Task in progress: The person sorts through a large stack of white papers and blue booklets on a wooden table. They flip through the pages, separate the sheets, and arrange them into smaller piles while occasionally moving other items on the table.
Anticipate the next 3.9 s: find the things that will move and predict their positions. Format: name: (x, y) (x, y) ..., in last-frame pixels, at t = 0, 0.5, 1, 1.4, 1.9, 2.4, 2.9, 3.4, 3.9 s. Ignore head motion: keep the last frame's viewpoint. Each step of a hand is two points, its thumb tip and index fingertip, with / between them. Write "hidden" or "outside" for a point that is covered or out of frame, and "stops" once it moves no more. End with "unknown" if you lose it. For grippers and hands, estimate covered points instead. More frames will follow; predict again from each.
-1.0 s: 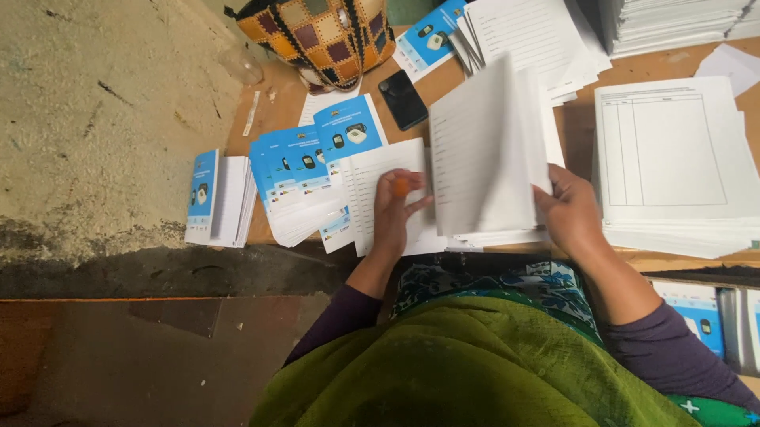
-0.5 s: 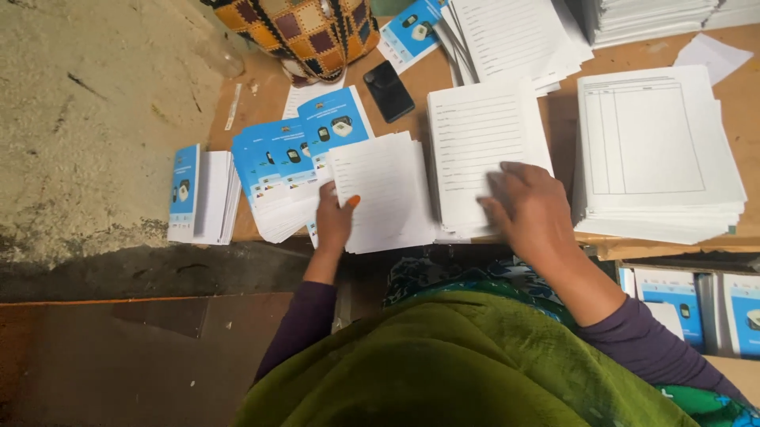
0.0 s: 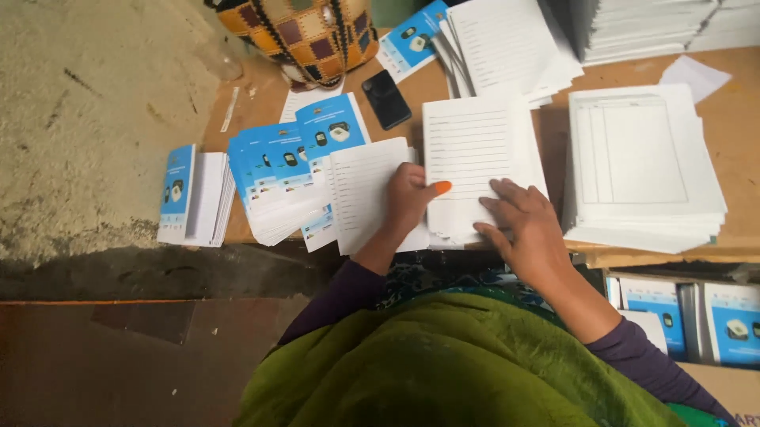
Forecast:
single lined white sheet: (470, 166) (468, 166) (484, 186) (492, 199) (453, 146) (474, 169) stops
bundle of table-printed sheets: (629, 154) (629, 154) (629, 154) (635, 152) (604, 188) (611, 200) (700, 241) (700, 279) (710, 172)
left hand: (447, 184)/(425, 174) (410, 186)/(412, 171) (392, 197)/(404, 191) (395, 195)/(407, 198) (406, 178)/(392, 164) (441, 175)/(436, 144) (571, 220)/(581, 236) (581, 249)/(615, 238) (533, 224)/(484, 197)
right hand: (478, 225)/(482, 200) (538, 194)/(544, 177) (593, 169)/(616, 165) (585, 170)/(603, 165) (583, 214)/(621, 213) (653, 230)/(694, 235) (710, 267)/(735, 271) (683, 259)/(711, 249) (719, 251)/(757, 247)

